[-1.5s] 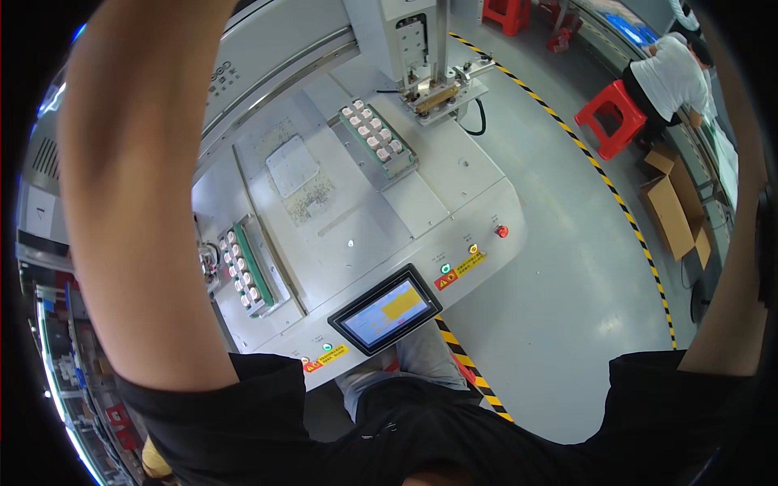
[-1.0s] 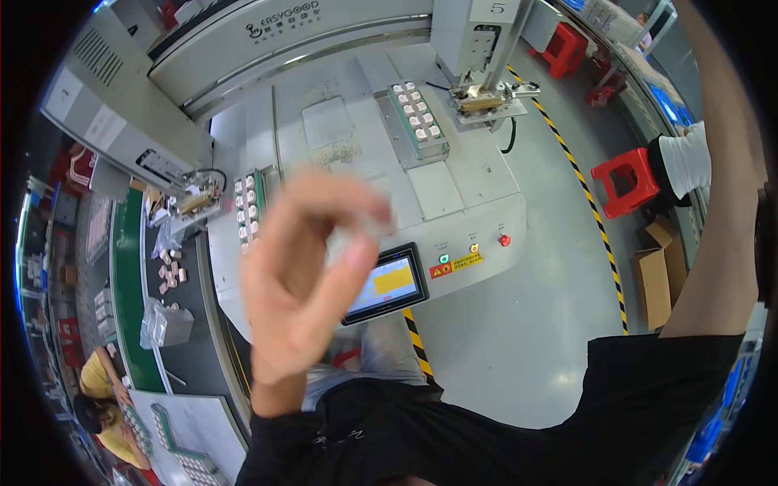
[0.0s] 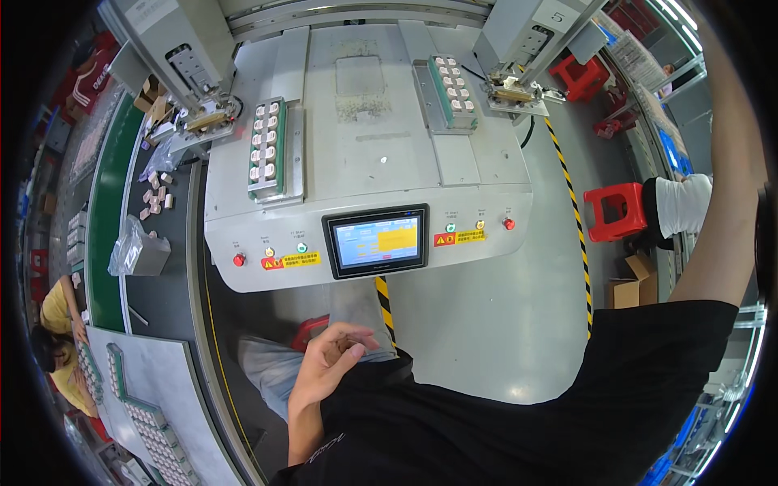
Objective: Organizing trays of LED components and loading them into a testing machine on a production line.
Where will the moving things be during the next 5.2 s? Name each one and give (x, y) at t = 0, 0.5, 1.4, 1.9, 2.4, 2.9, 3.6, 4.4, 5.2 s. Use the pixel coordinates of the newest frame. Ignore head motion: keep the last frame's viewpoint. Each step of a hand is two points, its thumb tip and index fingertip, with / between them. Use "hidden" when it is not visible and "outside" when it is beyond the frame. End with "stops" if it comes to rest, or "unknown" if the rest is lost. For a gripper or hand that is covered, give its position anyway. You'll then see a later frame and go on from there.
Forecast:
green tray of white components: (266, 148) (266, 148) (266, 148) (266, 148) (266, 148) (266, 148) (266, 148) (290, 143) (285, 273)
left hand: (363, 350)/(370, 333) (340, 352)/(347, 339) (270, 397)/(279, 386) (251, 361)/(252, 358) (248, 371)/(250, 366) (247, 376)/(249, 370) (253, 378)/(255, 376) (247, 380)/(251, 376) (306, 285)/(294, 262)

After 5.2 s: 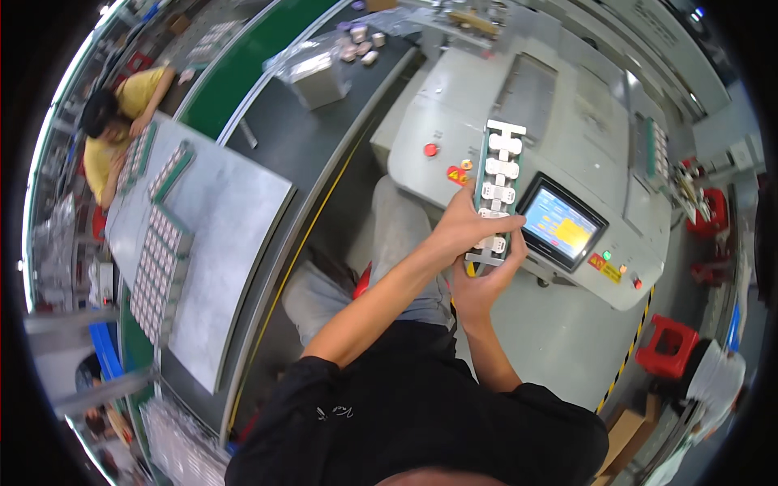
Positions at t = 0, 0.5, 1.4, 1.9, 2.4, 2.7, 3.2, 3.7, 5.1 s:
green tray of white components: (496, 194) (178, 305) (141, 338) (137, 351) (131, 348) (131, 348) (131, 348) (131, 348) hidden
green tray of white components: (171, 171) (171, 171) (171, 171) (194, 189) (232, 228) (254, 251) (262, 274) (284, 236) (519, 105)
left hand: (518, 216)/(502, 192) (199, 306)/(195, 296) (144, 335)/(149, 345) (136, 348)/(135, 369) (246, 295)/(271, 286) (243, 266)/(278, 238) (236, 271)/(272, 229) (249, 226)/(298, 194) (226, 216)/(237, 215)
right hand: (455, 247)/(513, 222) (308, 306)/(289, 271) (199, 165)/(185, 129) (222, 207)/(214, 168) (264, 258)/(261, 211) (285, 284)/(285, 236) (308, 318)/(309, 267) (329, 293)/(336, 245) (487, 132)/(530, 140)

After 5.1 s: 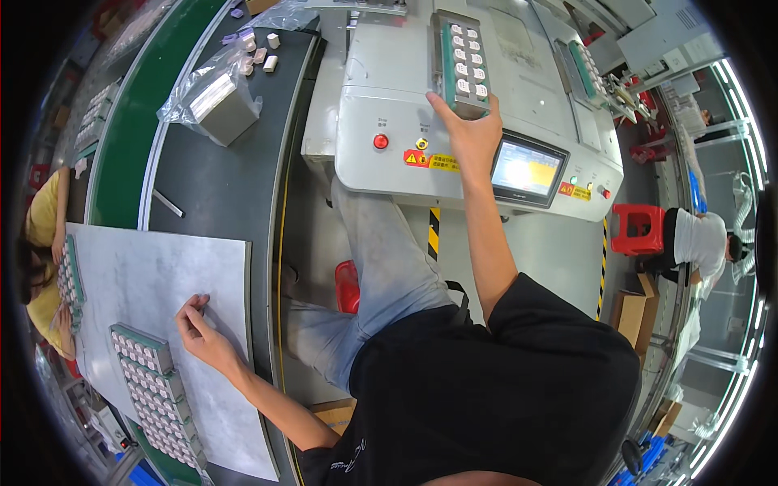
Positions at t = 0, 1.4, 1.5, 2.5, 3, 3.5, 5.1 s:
green tray of white components: (463, 63) (452, 30) stops
clear plastic bag of stacked metal strips: (216, 103) (216, 103) (216, 103) (216, 103) (216, 103) (216, 103) (188, 161)
left hand: (187, 307)/(196, 298) (186, 304)/(194, 295) (187, 305)/(196, 297) (197, 298)/(204, 292) (197, 299)/(203, 292) (197, 298)/(203, 291) (192, 172)/(166, 143)
right hand: (433, 100)/(474, 94) (472, 145)/(489, 128) (471, 145)/(488, 129) (357, 228)/(368, 183) (357, 230)/(366, 186) (197, 122)/(165, 73) (210, 156)/(200, 128)

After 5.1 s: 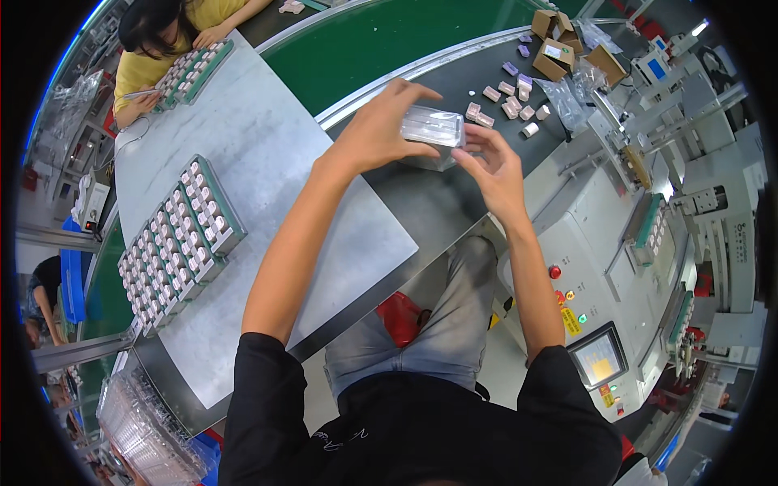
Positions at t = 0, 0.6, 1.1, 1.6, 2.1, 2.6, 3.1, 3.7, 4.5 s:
clear plastic bag of stacked metal strips: (432, 136) (434, 139) (424, 139) (424, 134) (428, 149) (430, 149) (425, 163) (435, 145) (440, 135)
left hand: (435, 152)/(436, 103) (401, 129)/(399, 119) (421, 84)/(417, 86) (417, 154)/(408, 130) (415, 142)/(411, 136) (413, 142)/(408, 135) (412, 144)/(405, 141) (414, 150)/(403, 151) (447, 163)/(418, 131)
right hand: (456, 156)/(466, 125) (489, 138)/(488, 131) (486, 151)/(472, 147) (443, 150)/(442, 138) (417, 122)/(421, 117) (417, 126)/(421, 122) (408, 141)/(410, 126) (505, 47)/(511, 45) (449, 161)/(431, 106)

